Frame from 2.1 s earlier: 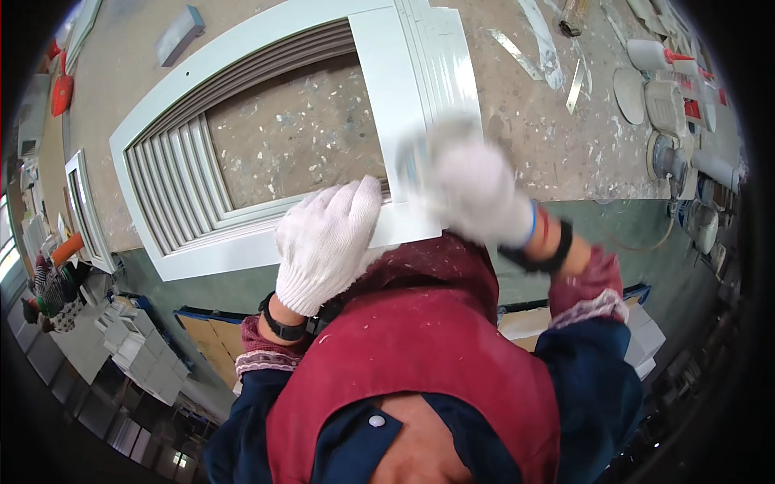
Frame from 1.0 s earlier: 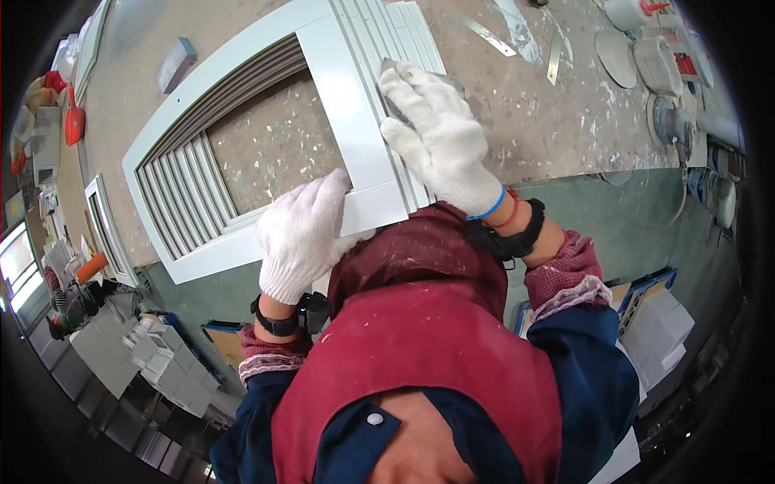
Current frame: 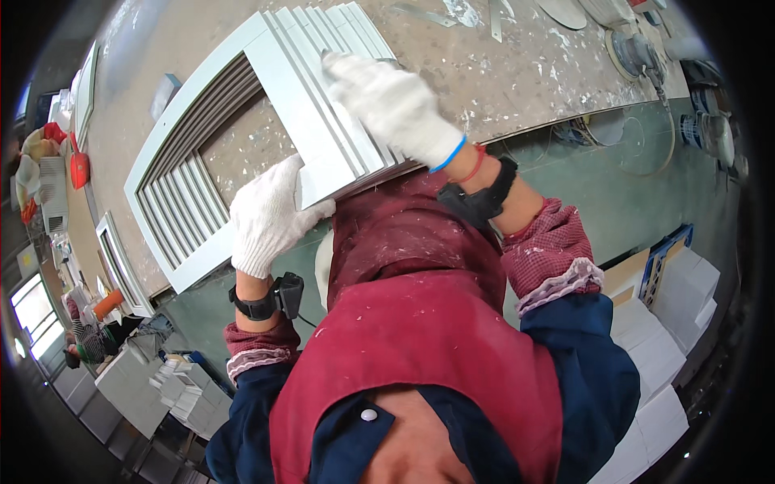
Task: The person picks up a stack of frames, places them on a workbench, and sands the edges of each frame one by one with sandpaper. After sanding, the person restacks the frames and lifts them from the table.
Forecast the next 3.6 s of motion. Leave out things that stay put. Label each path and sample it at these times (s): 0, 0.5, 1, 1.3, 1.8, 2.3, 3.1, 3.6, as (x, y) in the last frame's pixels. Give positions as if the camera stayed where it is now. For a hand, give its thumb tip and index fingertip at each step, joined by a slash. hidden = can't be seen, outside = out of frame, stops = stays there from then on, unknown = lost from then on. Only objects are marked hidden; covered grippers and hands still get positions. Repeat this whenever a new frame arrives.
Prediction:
gray sandpaper sheet: (361, 75) (372, 81) (372, 82) (371, 76) (362, 124) (330, 126) (352, 158) (325, 127)
left hand: (329, 206)/(302, 162) (325, 200)/(294, 159) (317, 195)/(288, 154) (315, 194)/(284, 148) (318, 205)/(292, 151) (323, 213)/(305, 157) (321, 212)/(302, 158) (319, 207)/(298, 158)
right hand: (335, 109)/(329, 79) (340, 104)/(338, 66) (331, 95)/(330, 67) (345, 79)/(339, 60) (375, 165)/(343, 132) (354, 164)/(321, 143) (367, 201)/(336, 177) (344, 162)/(311, 127)

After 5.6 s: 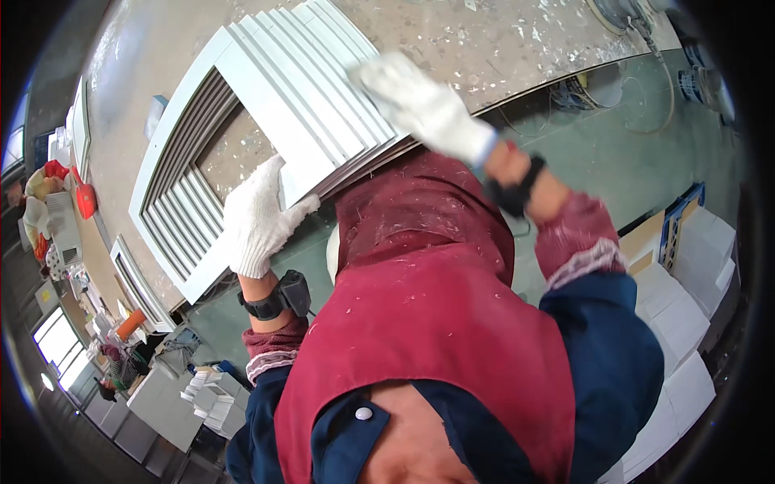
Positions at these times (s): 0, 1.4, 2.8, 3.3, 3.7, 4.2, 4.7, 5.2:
stack of white frames: (248, 143) (250, 153) (252, 158) (255, 139) (263, 129) (275, 130) (286, 123) (234, 138)
gray sandpaper sheet: (375, 80) (499, 32) stops
left hand: (313, 200)/(285, 156) (180, 265)/(168, 273) (194, 245)/(193, 229) (182, 224)/(193, 204) (193, 219)/(207, 201) (147, 177)/(174, 167) (172, 183)/(191, 173) (206, 272)/(210, 253)
right hand: (384, 106)/(360, 75) (415, 121)/(412, 103) (428, 26)/(405, 33) (462, 43)/(423, 43) (470, 38)/(428, 40) (441, 138)/(432, 127) (402, 122)/(391, 123) (290, 55)/(289, 45)

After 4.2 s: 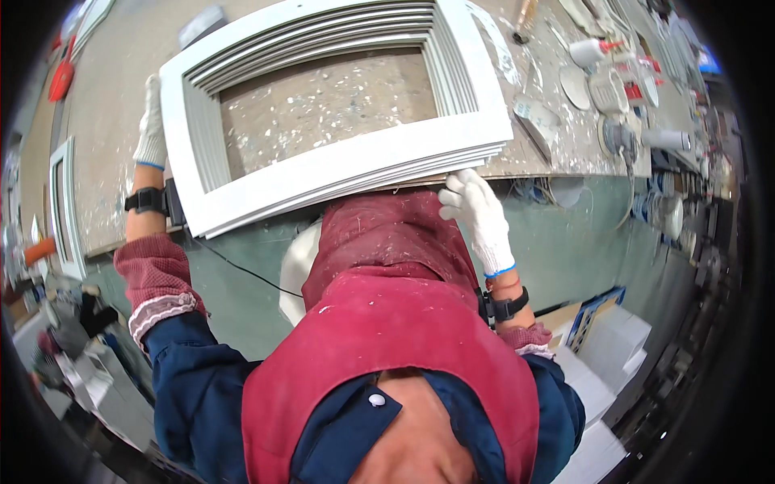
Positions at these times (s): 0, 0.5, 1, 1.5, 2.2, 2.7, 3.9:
stack of white frames: (329, 106) (328, 107) (272, 92) (268, 102) (319, 105) stops
left hand: (156, 78)/(182, 87) (162, 106)/(182, 108) (157, 222)/(165, 204) (178, 221)/(190, 216) (179, 197)/(209, 186) (236, 144)/(226, 131) (206, 135)/(219, 131)
right hand: (469, 185)/(457, 172) (454, 159)/(440, 155) (384, 52)/(377, 42) (396, 163)/(385, 129) (440, 147)/(433, 110) (404, 172)/(422, 106) (425, 122)/(420, 93)

